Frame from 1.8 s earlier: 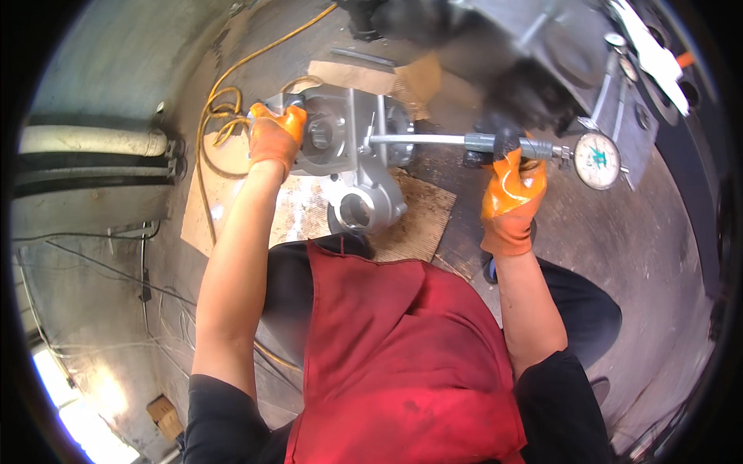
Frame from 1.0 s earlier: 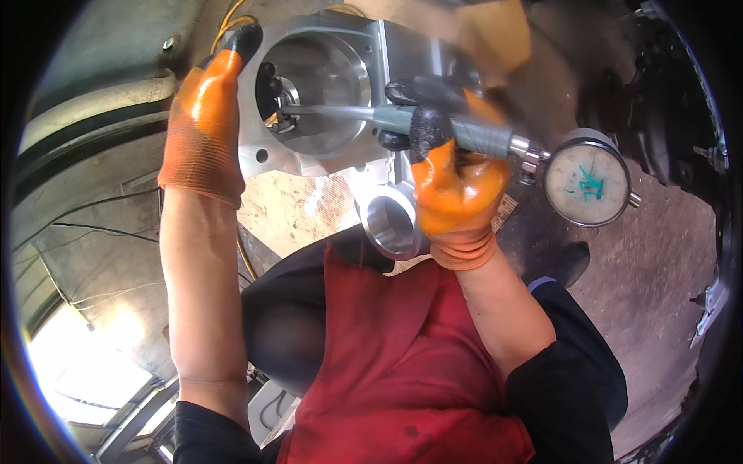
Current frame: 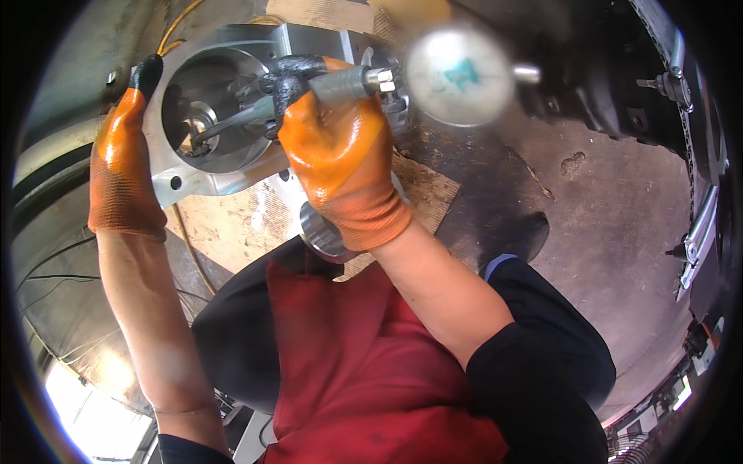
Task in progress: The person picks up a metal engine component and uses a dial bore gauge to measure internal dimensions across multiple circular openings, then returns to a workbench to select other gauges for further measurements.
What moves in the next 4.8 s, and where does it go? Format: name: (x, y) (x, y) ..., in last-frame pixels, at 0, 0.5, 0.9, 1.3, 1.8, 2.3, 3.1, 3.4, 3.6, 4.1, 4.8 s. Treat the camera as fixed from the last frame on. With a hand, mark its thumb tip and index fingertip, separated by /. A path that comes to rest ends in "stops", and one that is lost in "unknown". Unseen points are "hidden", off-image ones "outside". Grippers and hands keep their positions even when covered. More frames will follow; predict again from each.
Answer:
silver metal engine housing: (261, 116) (261, 117) (258, 117) (312, 121) (282, 129) (281, 124) (291, 121) (300, 122) (318, 121) (400, 123) (400, 123)
dial bore gauge with green mark: (337, 87) (333, 77) (331, 76) (570, 164) (451, 122) (438, 103) (444, 94) (445, 98) (515, 129) (653, 404) (691, 281)
left hand: (144, 84)/(166, 77) (139, 87)/(164, 78) (139, 86)/(164, 77) (136, 79)/(163, 79) (115, 96)/(129, 95) (110, 97)/(129, 95) (105, 100)/(117, 86) (113, 101)/(135, 80) (169, 88)/(171, 81) (357, 142)/(334, 32) (528, 288)/(607, 159)
right hand: (281, 106)/(292, 82) (282, 96)/(288, 85) (282, 98)/(296, 85) (577, 165)/(574, 141) (426, 128)/(435, 107) (427, 97)/(419, 92) (429, 89)/(422, 88) (428, 98)/(431, 88) (467, 122)/(474, 106) (645, 315)/(666, 284) (712, 228)/(712, 184)

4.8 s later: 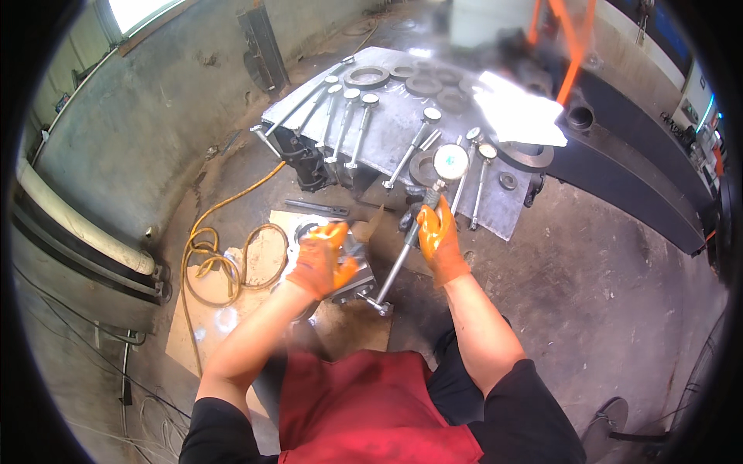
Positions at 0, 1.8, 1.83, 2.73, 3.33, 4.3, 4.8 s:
silver metal engine housing: (351, 269) (338, 274) (340, 271) (311, 323) (313, 313) (305, 322) (307, 323)
dial bore gauge with green mark: (418, 226) (364, 142) stops
dark stained board: (401, 294) (401, 294) (401, 294) (401, 294) (401, 294) (416, 321) (407, 310)
left hand: (353, 259)/(347, 226) (339, 251)/(331, 225) (336, 253)/(331, 223) (271, 303)/(251, 288) (263, 290)/(242, 282) (249, 292)/(242, 278) (259, 297)/(245, 287)
right hand: (418, 208)/(415, 200) (424, 211)/(424, 195) (422, 213)/(423, 198) (393, 218)/(404, 200) (405, 263)/(417, 251) (449, 351)/(453, 340) (452, 322)/(441, 320)

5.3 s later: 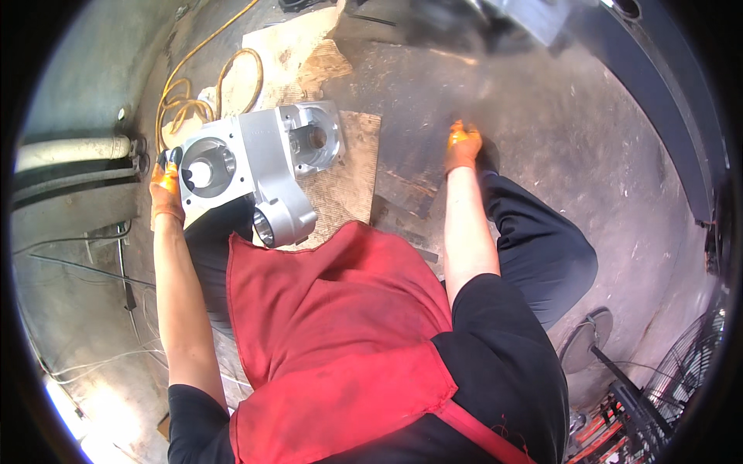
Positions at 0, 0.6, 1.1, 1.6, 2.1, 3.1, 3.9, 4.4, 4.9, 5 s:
silver metal engine housing: (265, 162) (273, 153) (254, 169) (253, 164) (256, 149) (318, 112) (328, 71) (296, 93) stops
dark stained board: (412, 122) (477, 111) (403, 91) (412, 120) (389, 100) stops
left hand: (175, 163)/(172, 152) (224, 117)/(202, 107) (211, 143)/(193, 132) (214, 144)/(190, 139) (197, 139)/(173, 125) (306, 65)/(267, 41) outside outside (376, 78)/(363, 33) (303, 61)/(292, 26)
right hand: (464, 121)/(462, 123) (546, 164)/(547, 170) (481, 135)/(486, 150) (481, 140)/(486, 148) (338, 141)/(350, 139) (354, 91)/(374, 84) (355, 102)/(367, 85) (371, 56)/(383, 45) (406, 26)/(410, 5) (446, 15)/(442, 14)

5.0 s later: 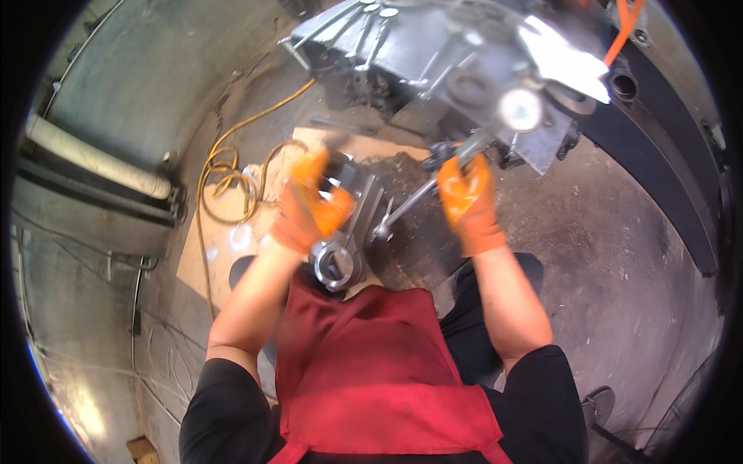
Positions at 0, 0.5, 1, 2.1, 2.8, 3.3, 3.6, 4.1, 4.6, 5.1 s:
silver metal engine housing: (354, 215) (344, 223) (352, 217) (289, 236) (285, 240) (269, 221) (242, 203) (344, 241) (386, 193) (376, 180)
dial bore gauge with grey handle: (447, 174) (440, 178) (459, 187) (459, 180) (423, 171) (463, 158) (461, 153) (452, 137) (501, 159) (529, 183)
left hand: (351, 183)/(345, 154) (335, 195)/(327, 168) (340, 176)/(322, 157) (236, 235)/(229, 224) (339, 221)/(333, 226) (262, 199)/(278, 199) (223, 183)/(255, 181) (292, 269)/(296, 258) (382, 192)/(396, 174) (363, 141)/(349, 122)
right hand: (444, 156)/(442, 153) (430, 180)/(436, 163) (449, 187)/(450, 177) (460, 183)/(461, 177) (423, 180)/(425, 173) (449, 187)/(453, 182) (454, 164)/(460, 164) (432, 154)/(440, 138) (478, 163)/(483, 159) (507, 186)/(510, 183)

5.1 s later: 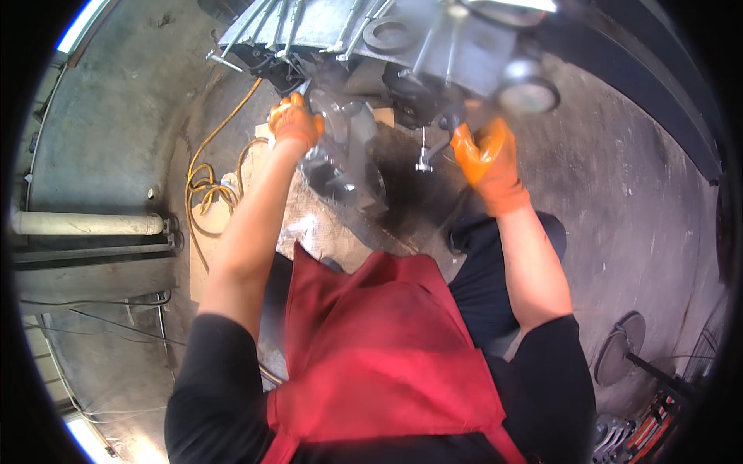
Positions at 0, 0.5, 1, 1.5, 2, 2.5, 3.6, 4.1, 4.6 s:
silver metal engine housing: (339, 151) (309, 140) (281, 160) (312, 140) (305, 166) (295, 162) (352, 187) (322, 177) (322, 175)
dial bore gauge with grey handle: (470, 116) (499, 137) (426, 140) (397, 145) (408, 154) (408, 144) (460, 137) (416, 132) (402, 148)
left hand: (316, 117)/(297, 103) (336, 166)/(320, 171) (246, 139)/(236, 138) (266, 111)/(263, 106) (268, 127)/(264, 123) (256, 137)/(256, 129) (322, 199)/(324, 180) (308, 202)/(304, 174) (317, 196)/(309, 166)
right hand: (456, 125)/(459, 121) (484, 132)/(479, 123) (414, 138)/(422, 134) (375, 152)/(393, 157) (396, 165)/(390, 155) (385, 155)/(382, 142) (448, 139)/(450, 127) (399, 133)/(396, 123) (393, 161)/(388, 150)

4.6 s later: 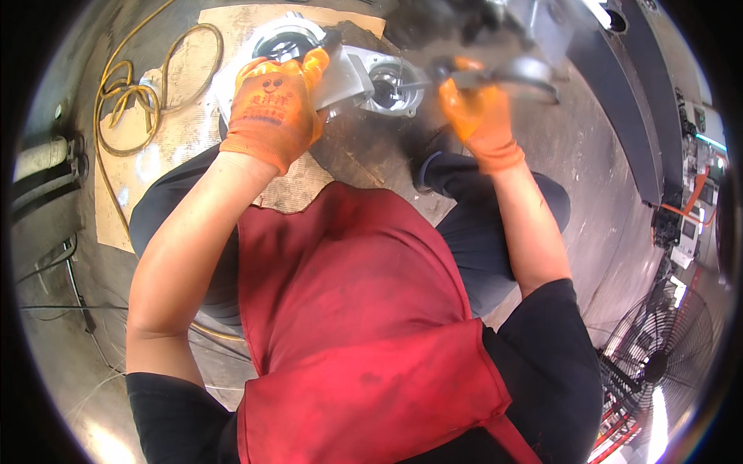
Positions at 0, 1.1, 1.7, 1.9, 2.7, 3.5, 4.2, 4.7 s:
dial bore gauge with grey handle: (464, 79) (429, 83) (402, 69) (403, 74) (469, 44) hidden outside outside
left hand: (316, 104)/(316, 58) (324, 100)/(322, 35) (322, 99)/(319, 33) (330, 95)/(328, 28) (319, 118)/(310, 64) outside outside outside
right hand: (445, 88)/(443, 74) (402, 92)/(411, 82) (398, 70)/(416, 80) (398, 75)/(418, 82) (434, 63)/(443, 62) (513, 11)/outside (530, 45)/(527, 27) (516, 38)/(513, 30)

